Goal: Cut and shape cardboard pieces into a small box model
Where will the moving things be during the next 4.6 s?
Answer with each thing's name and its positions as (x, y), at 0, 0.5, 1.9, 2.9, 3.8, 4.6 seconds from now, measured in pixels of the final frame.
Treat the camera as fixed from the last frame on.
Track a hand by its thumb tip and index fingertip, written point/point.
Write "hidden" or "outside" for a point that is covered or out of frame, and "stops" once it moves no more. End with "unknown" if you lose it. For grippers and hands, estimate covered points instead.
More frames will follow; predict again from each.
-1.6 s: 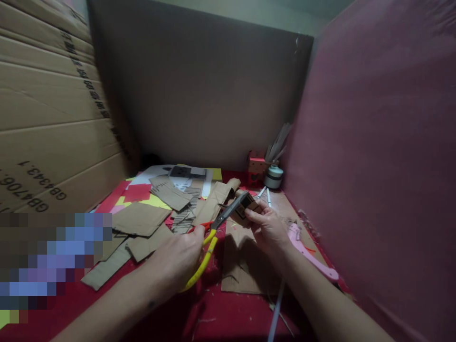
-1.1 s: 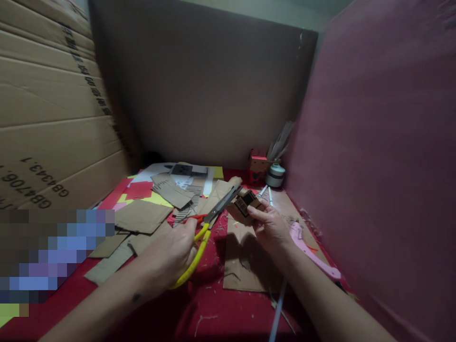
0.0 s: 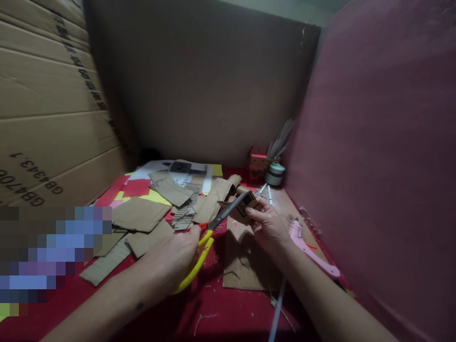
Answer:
scissors with yellow and red handles: (209, 232) (210, 229) (194, 204) (210, 206) (213, 230) (212, 233)
small cardboard box model: (243, 208) (241, 209) (234, 212) (235, 222) (242, 216) (241, 219)
left hand: (203, 251)/(198, 247) (202, 248)/(198, 245) (203, 216)/(199, 208) (220, 223)/(213, 213) (205, 249)/(208, 247) (202, 249)/(206, 248)

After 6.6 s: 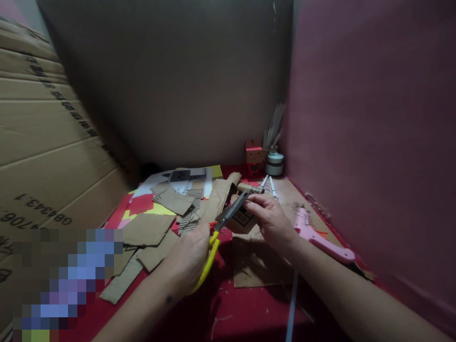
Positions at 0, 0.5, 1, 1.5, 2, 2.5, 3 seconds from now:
scissors with yellow and red handles: (215, 232) (214, 230) (210, 221) (207, 215) (204, 212) (191, 207) (182, 209)
small cardboard box model: (241, 215) (239, 215) (239, 222) (236, 218) (231, 209) (223, 236) (221, 207)
left hand: (218, 245)/(218, 240) (215, 244)/(214, 244) (223, 237)/(218, 232) (219, 234)/(218, 218) (222, 231)/(215, 218) (208, 222)/(209, 211) (207, 217)/(202, 206)
right hand: (244, 203)/(241, 203) (243, 203)/(239, 205) (246, 199)/(247, 198) (250, 191)/(244, 196) (240, 212)/(232, 200) (231, 230)/(218, 223) (224, 232)/(233, 247)

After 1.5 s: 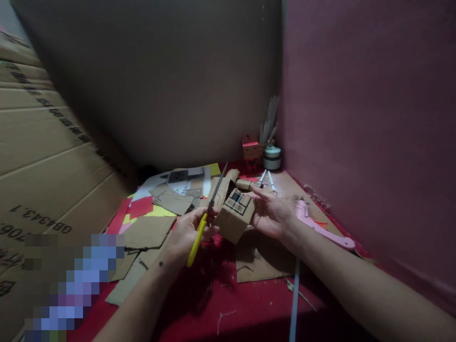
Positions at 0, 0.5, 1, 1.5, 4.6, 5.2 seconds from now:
scissors with yellow and red handles: (207, 214) (203, 211) (189, 207) (180, 209) (218, 230) (219, 228)
small cardboard box model: (235, 215) (229, 206) (223, 233) (220, 205) (251, 192) (251, 193)
left hand: (220, 232)/(218, 217) (222, 229)/(215, 216) (208, 221)/(208, 210) (206, 216)/(201, 206) (219, 239)/(221, 241) (218, 235)/(217, 244)
right hand: (248, 187)/(243, 192) (238, 209)/(230, 197) (231, 227)/(218, 221) (224, 230)/(234, 244) (246, 193)/(246, 183) (247, 194)/(249, 183)

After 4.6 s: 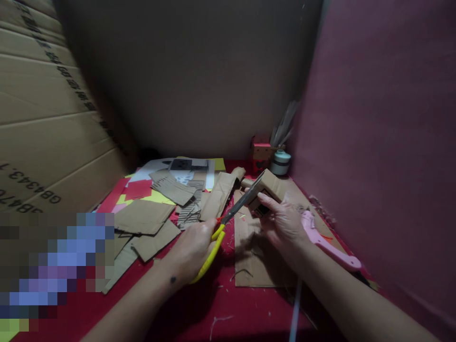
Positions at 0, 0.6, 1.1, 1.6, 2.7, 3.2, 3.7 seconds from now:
scissors with yellow and red handles: (221, 226) (221, 225) (216, 216) (214, 212) (204, 217) (218, 224) (219, 225)
small cardboard box model: (264, 193) (263, 194) (262, 195) (249, 209) (259, 197) (262, 197) (259, 199)
left hand: (221, 236)/(222, 239) (219, 232)/(216, 241) (218, 229)/(217, 232) (232, 229)/(228, 217) (207, 227)/(204, 226) (217, 239)/(216, 237) (217, 239)/(214, 240)
right hand: (259, 193)/(259, 182) (259, 194)/(261, 183) (257, 195)/(256, 185) (247, 208)/(239, 194) (265, 189)/(265, 182) (265, 190)/(266, 180) (263, 192)/(264, 183)

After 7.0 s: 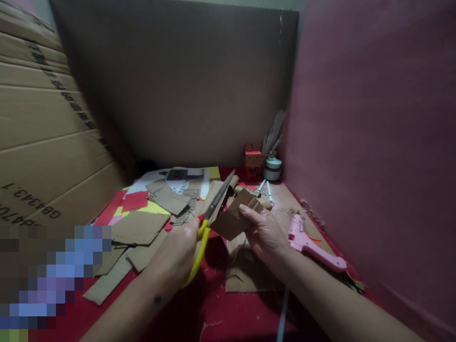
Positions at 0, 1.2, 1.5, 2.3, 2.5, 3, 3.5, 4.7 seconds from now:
scissors with yellow and red handles: (206, 221) (197, 189) (190, 197) (202, 212) (208, 212) (205, 235) stops
small cardboard box model: (237, 214) (229, 226) (223, 212) (240, 211) (247, 207) (252, 202) stops
left hand: (204, 236)/(205, 238) (220, 201)/(212, 202) (213, 208)/(199, 208) (226, 216)/(213, 221) (227, 219)/(220, 224) (198, 246)/(196, 250) (202, 246)/(199, 251) (200, 251)/(198, 254)
right hand: (242, 205)/(243, 198) (230, 232)/(225, 217) (240, 223)/(242, 207) (239, 210)/(237, 197) (244, 204)/(245, 193) (249, 199)/(251, 188) (248, 200)/(249, 188) (248, 200)/(247, 192)

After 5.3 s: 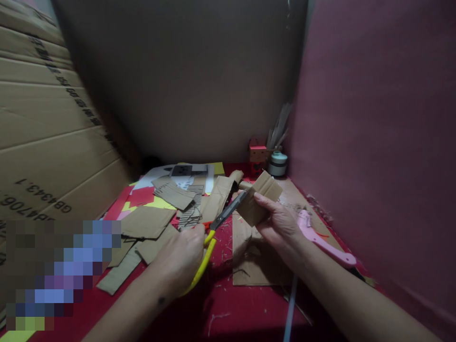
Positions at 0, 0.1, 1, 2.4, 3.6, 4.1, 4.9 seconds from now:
scissors with yellow and red handles: (212, 231) (212, 231) (214, 231) (208, 210) (190, 199) (198, 201) (199, 199)
small cardboard box model: (258, 198) (258, 198) (258, 197) (257, 199) (248, 205) (234, 216) (238, 218)
left hand: (206, 240)/(204, 246) (204, 241)/(203, 247) (207, 247)/(205, 249) (215, 224)/(214, 221) (217, 200)/(210, 198) (224, 214)/(220, 205) (221, 215)/(220, 205)
right hand: (254, 195)/(255, 186) (255, 195)/(254, 186) (254, 194)/(251, 186) (253, 198)/(256, 184) (241, 211)/(233, 203) (233, 226)/(228, 208) (238, 217)/(246, 194)

